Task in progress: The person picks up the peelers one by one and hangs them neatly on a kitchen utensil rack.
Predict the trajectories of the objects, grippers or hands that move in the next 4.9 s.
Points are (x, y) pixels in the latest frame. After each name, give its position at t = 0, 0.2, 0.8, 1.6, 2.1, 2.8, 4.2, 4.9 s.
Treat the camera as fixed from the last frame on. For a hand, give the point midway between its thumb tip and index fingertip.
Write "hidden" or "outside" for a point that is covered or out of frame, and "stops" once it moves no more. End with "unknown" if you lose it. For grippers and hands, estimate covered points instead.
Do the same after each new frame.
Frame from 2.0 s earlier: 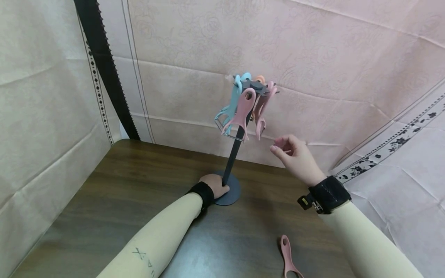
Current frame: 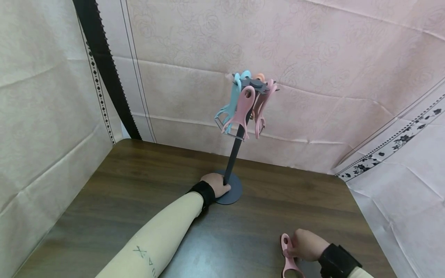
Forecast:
pink peeler: (289, 259) (289, 258) (283, 252) (280, 232) (278, 225) (280, 208) (282, 173) (281, 143)
right hand: (289, 255) (287, 255) (281, 249) (278, 228) (277, 222) (279, 207) (283, 173) (283, 143)

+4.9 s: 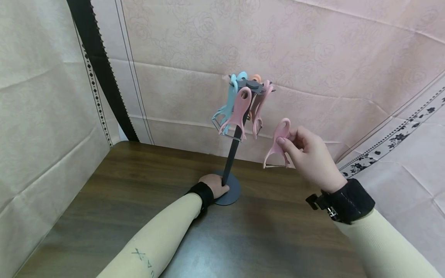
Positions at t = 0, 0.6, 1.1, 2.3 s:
pink peeler: (277, 144) (267, 121) (261, 117) hidden
right hand: (280, 143) (269, 119) (262, 115) unknown

